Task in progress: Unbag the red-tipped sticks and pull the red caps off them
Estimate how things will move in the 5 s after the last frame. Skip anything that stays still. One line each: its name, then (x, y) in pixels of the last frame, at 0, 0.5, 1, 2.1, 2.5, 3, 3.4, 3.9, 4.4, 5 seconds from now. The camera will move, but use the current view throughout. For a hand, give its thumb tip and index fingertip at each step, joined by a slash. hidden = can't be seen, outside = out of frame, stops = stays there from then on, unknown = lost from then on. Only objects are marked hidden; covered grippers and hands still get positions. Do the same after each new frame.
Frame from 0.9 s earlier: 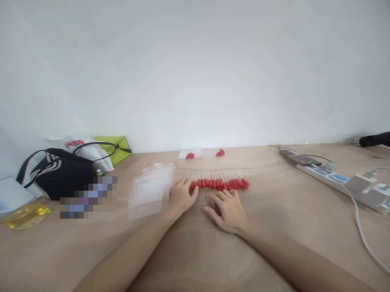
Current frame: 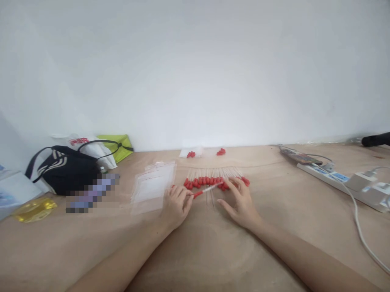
red rubber cap: (197, 194) (205, 205) (207, 211) (199, 207) (171, 182) (174, 187) (178, 190) stops
clear glass dropper tube: (213, 187) (219, 206) (219, 211) (223, 208) (223, 190) (214, 196) (214, 199) (214, 199) hidden hidden
red rubber cap: hidden hidden hidden hidden (186, 183) (186, 183) (186, 183) (184, 183) (198, 191) (208, 207)
clear glass dropper tube: hidden hidden hidden hidden (189, 173) (189, 173) (189, 173) (189, 174) (210, 185) (221, 207)
left hand: (191, 195)/(191, 197) (204, 209)/(206, 201) (206, 209)/(202, 215) (200, 208)/(199, 214) (169, 185)/(172, 181) (174, 189)/(173, 188) (169, 186)/(171, 188) (188, 180)/(183, 185) (196, 192)/(195, 194) (210, 210)/(210, 207)
right hand: (221, 200)/(223, 181) (217, 205)/(213, 205) (218, 210)/(217, 213) (225, 207)/(223, 210) (231, 197)/(222, 192) (218, 197)/(218, 200) (212, 203)/(213, 193) (236, 189)/(234, 189) (229, 196)/(232, 181) (219, 207)/(216, 207)

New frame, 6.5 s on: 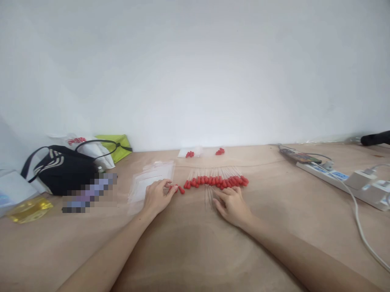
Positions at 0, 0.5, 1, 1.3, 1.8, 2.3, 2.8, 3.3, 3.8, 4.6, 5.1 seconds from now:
red rubber cap: (186, 185) hidden hidden hidden (195, 190) (206, 202) (199, 207) (165, 181) (171, 185) hidden hidden
clear glass dropper tube: (190, 174) hidden hidden hidden (211, 185) (219, 204) (221, 206) (218, 191) (209, 198) hidden hidden
left hand: (175, 187)/(173, 184) (202, 184)/(200, 181) (201, 185)/(198, 181) (205, 184)/(204, 179) (194, 194)/(197, 190) (206, 207)/(209, 199) (201, 205)/(200, 209) (165, 184)/(167, 179) (177, 185)/(175, 186) (190, 181)/(186, 187) (183, 174)/(182, 181)
right hand: (216, 199)/(218, 203) (216, 204)/(213, 195) (215, 219)/(208, 202) (213, 213)/(209, 200) (222, 197)/(220, 181) (216, 204)/(215, 206) (222, 204)/(223, 208) (225, 194)/(220, 195) (205, 208)/(210, 205) (226, 195)/(223, 193) (226, 195)/(223, 195)

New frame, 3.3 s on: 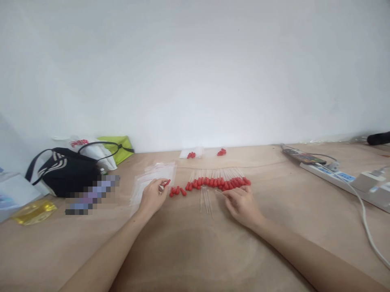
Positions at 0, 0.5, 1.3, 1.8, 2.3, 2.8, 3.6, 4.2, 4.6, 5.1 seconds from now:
clear glass dropper tube: (220, 192) (211, 200) hidden hidden hidden hidden hidden hidden hidden hidden
red rubber cap: (188, 187) (188, 187) (186, 185) (185, 184) (187, 181) (202, 203) (193, 205) (172, 184) hidden hidden
clear glass dropper tube: (191, 176) (191, 176) (195, 178) (198, 180) (199, 175) (216, 201) (226, 204) (216, 193) (211, 199) hidden
left hand: (167, 185)/(169, 181) (179, 187)/(177, 188) (192, 182)/(188, 188) (185, 175)/(183, 182) (190, 182)/(190, 182) (199, 204)/(201, 204) (194, 206)/(196, 209) (175, 184)/(173, 184) (192, 188)/(188, 186) (187, 188)/(185, 190)
right hand: (227, 196)/(222, 197) (207, 210)/(212, 207) (228, 197)/(225, 195) (229, 197)/(226, 197) (229, 197)/(226, 198) (220, 205)/(216, 191) (228, 205)/(225, 209) (223, 198)/(219, 201) (209, 207)/(213, 202) (230, 196)/(227, 189)

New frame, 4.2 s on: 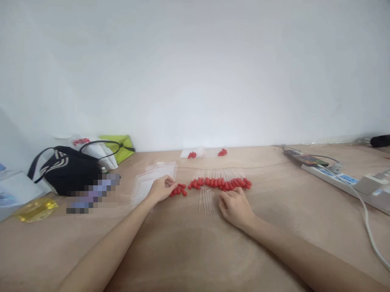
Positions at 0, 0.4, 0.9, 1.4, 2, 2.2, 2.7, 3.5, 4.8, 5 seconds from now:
clear glass dropper tube: (216, 194) (211, 200) hidden hidden hidden hidden hidden hidden hidden hidden
red rubber cap: (190, 187) (190, 187) (184, 188) (209, 206) (207, 214) (201, 211) (173, 181) hidden hidden hidden
clear glass dropper tube: (194, 175) (194, 177) (194, 179) (223, 206) (220, 214) (223, 212) (219, 192) (218, 202) hidden hidden
red rubber cap: hidden hidden hidden hidden (190, 186) (190, 186) (190, 186) hidden (210, 214) (210, 214)
clear glass dropper tube: hidden hidden hidden hidden hidden hidden (195, 176) hidden (223, 214) (223, 214)
left hand: (175, 183)/(173, 184) (193, 188)/(188, 186) (187, 188)/(185, 190) (206, 208)/(207, 204) (208, 214)/(203, 217) (199, 209)/(199, 212) (175, 183)/(176, 181) (202, 181)/(197, 185) (209, 215)/(208, 217) (208, 215)/(208, 218)
right hand: (224, 199)/(220, 202) (209, 208)/(213, 203) (230, 197)/(227, 190) (221, 206)/(218, 205) (221, 213)/(221, 219) (227, 209)/(225, 214) (227, 198)/(223, 198) (223, 197)/(224, 196) (224, 215)/(223, 218) (224, 215)/(224, 219)

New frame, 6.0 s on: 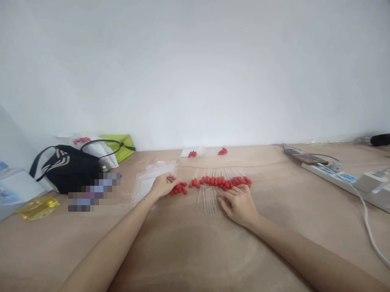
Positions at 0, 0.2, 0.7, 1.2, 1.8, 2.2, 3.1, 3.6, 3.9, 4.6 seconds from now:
red rubber cap: (191, 185) (191, 185) (190, 183) (201, 205) (207, 209) (210, 213) (179, 173) hidden hidden hidden
clear glass dropper tube: (195, 174) (195, 174) (195, 173) (216, 204) (220, 208) (223, 213) (223, 191) (217, 198) hidden hidden
red rubber cap: hidden hidden hidden (194, 183) (194, 183) (194, 183) (194, 183) (194, 183) (195, 182) (205, 207)
clear glass dropper tube: hidden hidden hidden hidden hidden (197, 173) (197, 173) (197, 173) (197, 172) (220, 210)
left hand: (179, 180)/(176, 181) (180, 177)/(178, 180) (193, 182)/(188, 187) (196, 206)/(199, 206) (210, 211)/(209, 208) (210, 215)/(209, 215) (179, 174)/(179, 169) (188, 179)/(186, 181) (198, 181)/(192, 184) (202, 209)/(204, 208)
right hand: (222, 198)/(222, 200) (216, 203)/(219, 200) (227, 194)/(226, 193) (225, 207)/(223, 189) (223, 208)/(218, 208) (223, 213)/(221, 214) (231, 194)/(226, 195) (216, 205)/(222, 204) (219, 200)/(220, 195) (222, 212)/(219, 198)

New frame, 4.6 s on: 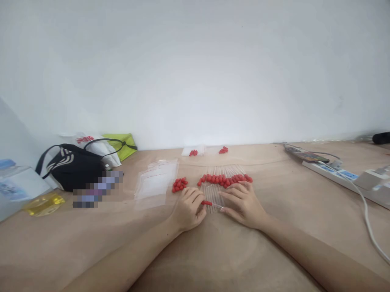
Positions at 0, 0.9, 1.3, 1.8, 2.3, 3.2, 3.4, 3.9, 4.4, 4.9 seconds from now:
red rubber cap: (207, 203) (210, 209) (190, 190) (172, 166) (175, 174) (176, 178) stops
clear glass dropper tube: (221, 207) (223, 210) (236, 190) (225, 192) (222, 197) hidden hidden hidden hidden hidden
red rubber cap: (200, 183) (200, 183) (200, 183) (200, 183) (200, 183) (200, 183) (200, 183) (196, 177) (210, 202) (211, 209)
clear glass dropper tube: hidden hidden hidden hidden hidden (203, 173) (203, 173) (201, 166) (222, 202) (223, 209)
left hand: (203, 206)/(206, 205) (210, 211)/(211, 212) (190, 195)/(196, 189) (173, 169)/(171, 165) (178, 170)/(177, 178) (174, 169)/(175, 175) (191, 178)/(189, 180) (195, 180)/(193, 184) (209, 203)/(208, 201) (210, 209)/(210, 210)
right hand: (223, 209)/(220, 195) (227, 209)/(226, 212) (242, 194)/(238, 196) (230, 193)/(229, 197) (221, 196)/(225, 199) (229, 190)/(227, 191) (229, 191)/(227, 191) (231, 191)/(228, 185) (222, 201)/(219, 200) (224, 209)/(223, 213)

